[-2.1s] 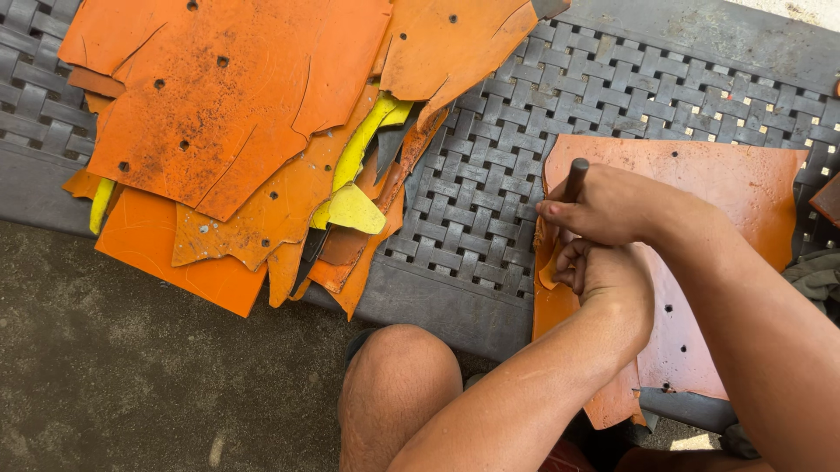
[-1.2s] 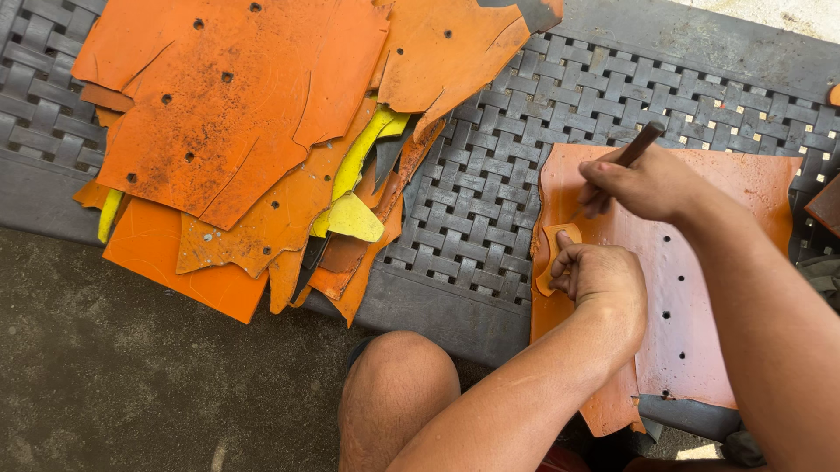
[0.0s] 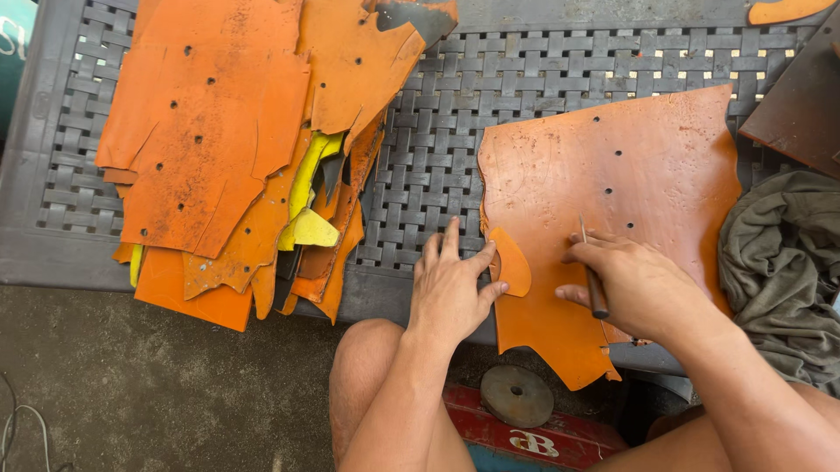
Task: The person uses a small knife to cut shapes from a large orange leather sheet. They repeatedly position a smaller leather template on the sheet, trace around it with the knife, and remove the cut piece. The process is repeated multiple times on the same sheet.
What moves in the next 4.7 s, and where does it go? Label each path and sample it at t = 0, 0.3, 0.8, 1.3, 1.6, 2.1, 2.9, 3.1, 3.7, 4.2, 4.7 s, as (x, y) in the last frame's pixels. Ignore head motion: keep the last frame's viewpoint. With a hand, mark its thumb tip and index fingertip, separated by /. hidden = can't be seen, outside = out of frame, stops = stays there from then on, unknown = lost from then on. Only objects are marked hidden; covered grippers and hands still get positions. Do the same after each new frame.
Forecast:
small wooden-handled knife (scribing tool): (593, 279) (553, 275) (553, 267) (554, 266) (553, 267) (552, 268) (552, 267) (551, 267) (556, 263) (619, 209) (602, 232)
small curved orange template: (512, 262) (532, 240) (532, 232) (534, 231) (533, 232) (533, 232) (532, 233) (531, 233) (536, 220) (541, 235) (539, 231)
left hand: (502, 288)/(496, 247) (522, 273)/(518, 229) (522, 260)/(527, 225) (522, 257)/(530, 224) (522, 256)/(530, 225) (522, 256)/(530, 225) (491, 254)/(527, 221) (490, 256)/(527, 220) (526, 251)/(528, 226) (515, 248)/(526, 227) (522, 243)/(518, 241)
right hand: (561, 292)/(565, 253) (530, 277)/(536, 240) (534, 269)/(541, 239) (534, 266)/(542, 240) (536, 266)/(542, 241) (535, 266)/(542, 241) (531, 267)/(541, 241) (529, 267)/(540, 240) (542, 262)/(546, 242) (583, 189)/(567, 202) (564, 211)/(555, 223)

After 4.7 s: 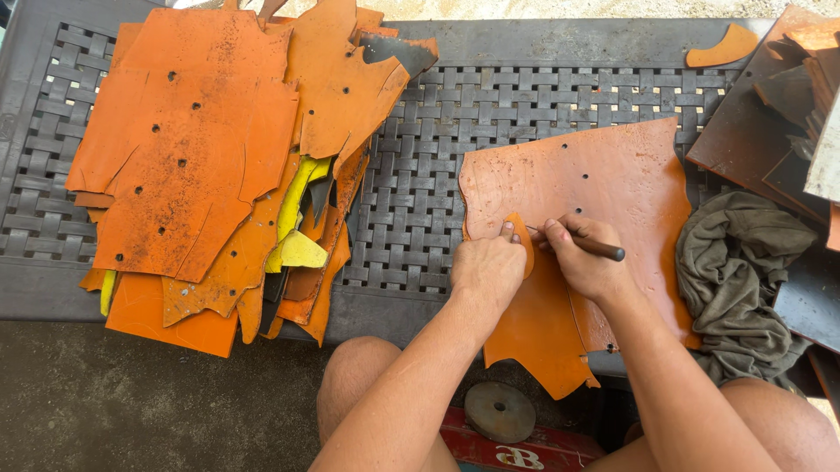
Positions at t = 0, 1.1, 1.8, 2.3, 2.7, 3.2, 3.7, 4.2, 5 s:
small wooden-handled knife (scribing tool): (584, 243) (545, 325) (684, 324) (524, 202) (512, 200) (487, 198) (517, 159) (569, 161) (660, 268)
small curved orange template: (524, 243) hidden hidden (512, 272) (510, 266) (516, 258) (515, 250) (515, 249) (513, 265)
left hand: (508, 254)/(503, 252) (514, 248)/(514, 249) (517, 261)/(523, 259) (531, 249)/(523, 262) (533, 249)/(526, 265) (536, 255)/(532, 266) (521, 243)/(520, 222) (525, 247)/(519, 225) (481, 263)/(500, 241)
right hand: (548, 223)/(539, 235) (514, 288)/(513, 293) (647, 264)/(637, 273) (490, 217)/(500, 242) (478, 220)/(498, 245) (470, 205)/(495, 213) (492, 174)/(507, 197) (538, 163)/(544, 187) (615, 258)/(610, 250)

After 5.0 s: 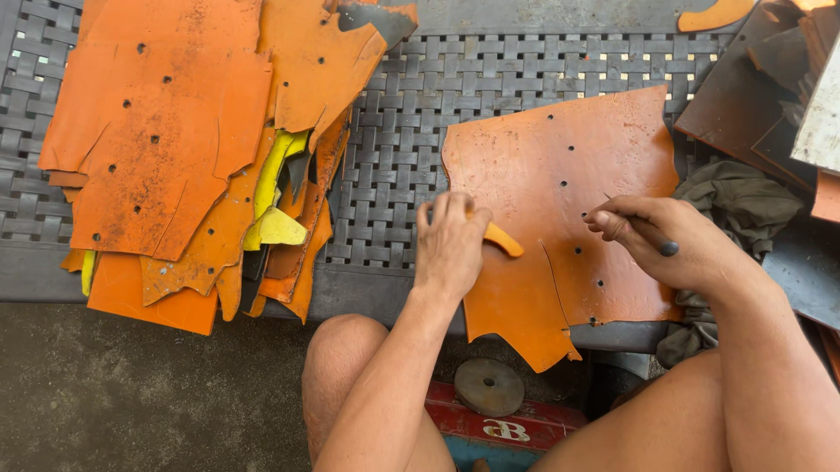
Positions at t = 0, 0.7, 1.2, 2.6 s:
small wooden-handled knife (scribing tool): (646, 232) (576, 224) stops
small curved orange template: (499, 236) (528, 206) (538, 202) (538, 205)
left hand: (466, 235)/(486, 212) (527, 244)/(507, 204) (542, 241)/(517, 201) (503, 233)/(524, 208)
right hand: (599, 223)/(596, 216) (557, 243)/(546, 200) (549, 244)/(538, 203) (554, 245)/(540, 210)

